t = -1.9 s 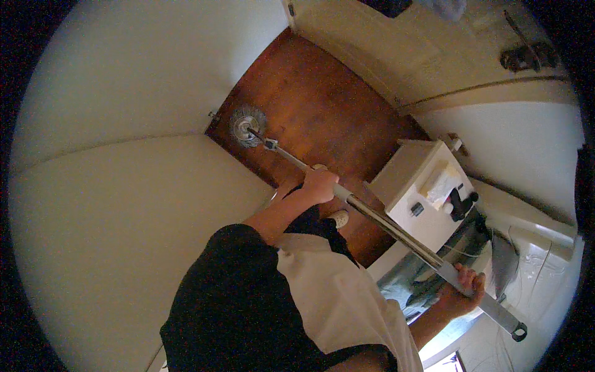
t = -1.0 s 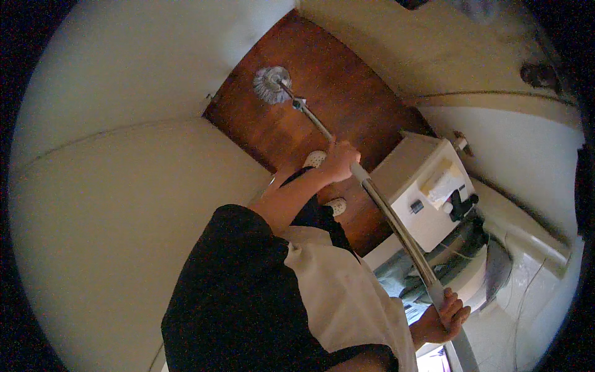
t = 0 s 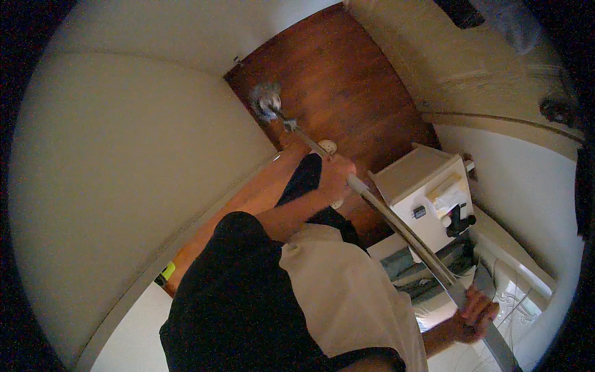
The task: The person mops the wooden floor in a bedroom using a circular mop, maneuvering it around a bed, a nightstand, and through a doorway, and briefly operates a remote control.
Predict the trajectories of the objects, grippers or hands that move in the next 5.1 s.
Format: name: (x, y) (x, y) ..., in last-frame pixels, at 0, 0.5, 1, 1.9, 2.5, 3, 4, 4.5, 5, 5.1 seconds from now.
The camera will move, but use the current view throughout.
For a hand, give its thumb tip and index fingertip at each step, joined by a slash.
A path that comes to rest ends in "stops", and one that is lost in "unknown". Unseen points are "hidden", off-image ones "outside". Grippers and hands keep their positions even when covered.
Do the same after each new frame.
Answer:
spin mop with steel handle: (358, 185) (342, 118) (406, 85) (412, 170) (402, 246) (410, 192) (381, 184) (353, 187) (399, 190) (405, 164)
left hand: (351, 179)/(350, 174) (337, 123)/(338, 118) (390, 88)/(392, 90) (397, 165)/(400, 163) (387, 231)/(388, 231) (394, 187)/(397, 184) (370, 179)/(374, 176) (344, 183)/(350, 178) (392, 177)/(392, 174) (393, 151)/(395, 150)
right hand: (486, 317)/(481, 318) (488, 250)/(481, 262) (496, 243)/(491, 240) (484, 352)/(480, 347) outside (476, 358)/(468, 358) (497, 318)/(484, 326) (484, 325)/(480, 312) outside (485, 355)/(478, 351)

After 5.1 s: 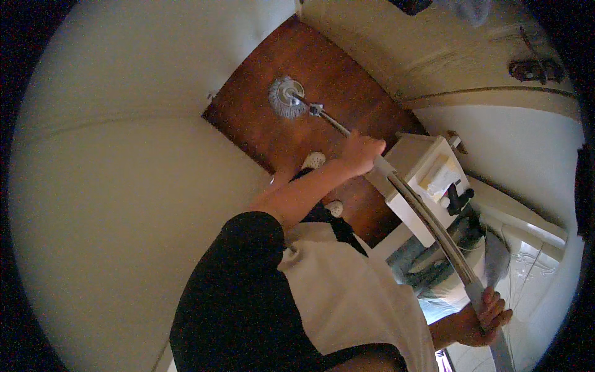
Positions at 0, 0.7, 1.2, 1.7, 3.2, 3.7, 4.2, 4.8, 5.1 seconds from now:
spin mop with steel handle: (384, 167) (416, 175) (416, 211) (387, 154) (326, 206) (379, 269) (375, 189) (408, 249) (407, 277)
left hand: (374, 155)/(375, 153) (408, 169)/(410, 169) (407, 209)/(408, 205) (374, 150)/(376, 151) (307, 179)/(306, 177) (368, 246)/(370, 246) (353, 163)/(357, 164) (391, 235)/(397, 234) (386, 272)/(397, 264)
right hand: (499, 324)/(492, 321) (459, 318)/(453, 320) (484, 364)/(482, 358) (466, 303)/(458, 302) (406, 287)/(403, 290) outside (432, 306)/(427, 310) outside outside

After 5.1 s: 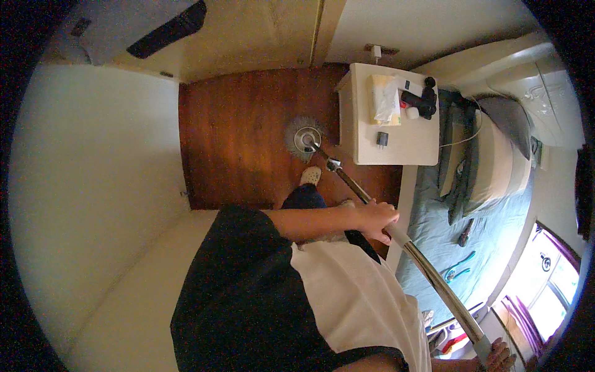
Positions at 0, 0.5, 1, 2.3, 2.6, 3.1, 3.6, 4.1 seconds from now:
spin mop with steel handle: (398, 234) (400, 240) (397, 245) (415, 278) (413, 272) (405, 252) (393, 182) (386, 188)
cream wooden door: (237, 35) (218, 2) (222, 5) (161, 71) (141, 90) (117, 145) stops
right hand: (507, 370)/(500, 367) outside/(492, 368) (485, 370)/(477, 367) (477, 352)/(470, 354) (480, 348)/(470, 352) (477, 365)/(464, 368) (463, 298)/(452, 307) (458, 316)/(448, 323)

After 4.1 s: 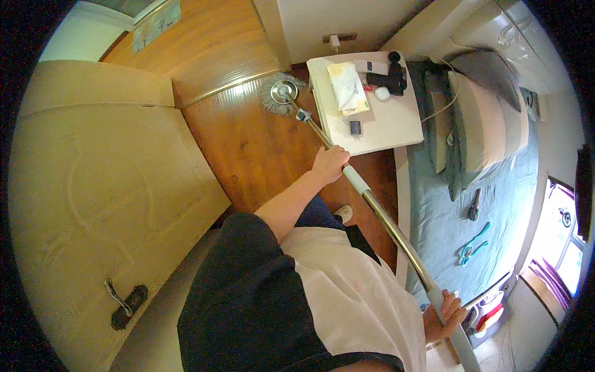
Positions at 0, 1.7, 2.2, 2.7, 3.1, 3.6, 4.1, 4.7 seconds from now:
spin mop with steel handle: (356, 180) (391, 250) (397, 275) (349, 266) (400, 284) (365, 265) (438, 284) (446, 291)
left hand: (341, 165)/(343, 161) (374, 229)/(378, 226) (378, 254)/(382, 251) (330, 239)/(328, 238) (390, 263)/(393, 261) (343, 240)/(346, 237) (424, 265)/(426, 265) (393, 221)/(391, 219)
right hand: (456, 308)/(447, 316) (468, 329)/(464, 333) (484, 341)/(477, 345) (450, 319)/(448, 321) outside (464, 325)/(460, 330) outside outside/(490, 370)

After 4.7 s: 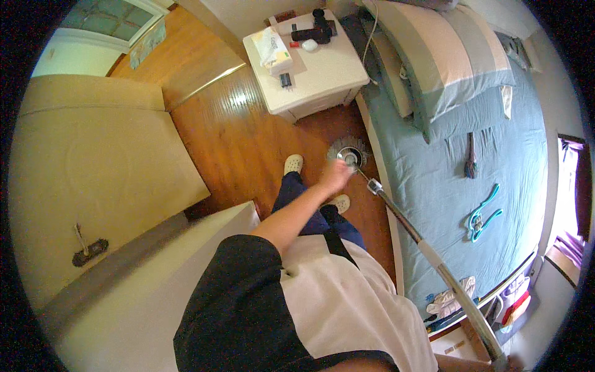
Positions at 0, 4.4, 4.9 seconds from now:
spin mop with steel handle: (430, 254) (429, 220) (419, 166)
left hand: (348, 172)/(346, 172) (412, 222)/(409, 217) (401, 162)/(401, 157)

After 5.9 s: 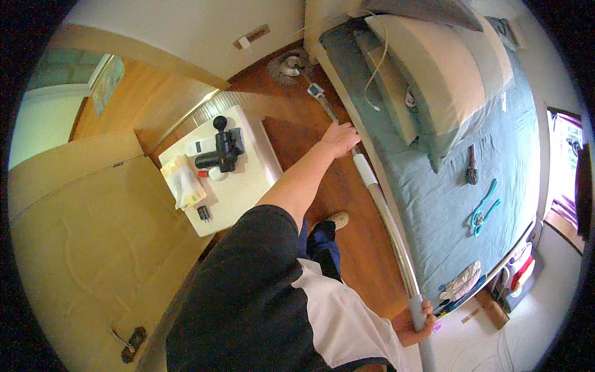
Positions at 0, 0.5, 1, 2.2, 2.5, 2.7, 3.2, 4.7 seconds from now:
spin mop with steel handle: (365, 170) (331, 169) (364, 159) (360, 171) (363, 186) (363, 165) (330, 187) (378, 218)
left hand: (346, 147)/(351, 144) (318, 152)/(316, 147) (350, 134)/(347, 133) (340, 150)/(343, 147) (343, 163)/(346, 159) (341, 146)/(344, 142) (312, 164)/(311, 158) (354, 192)/(356, 188)
right hand: (433, 322)/(429, 318) (472, 291)/(465, 296) (467, 316)/(456, 320) (421, 330)/(419, 330) (425, 342)/(421, 342) (433, 324)/(430, 322) (432, 321)/(429, 319) (468, 337)/(461, 341)

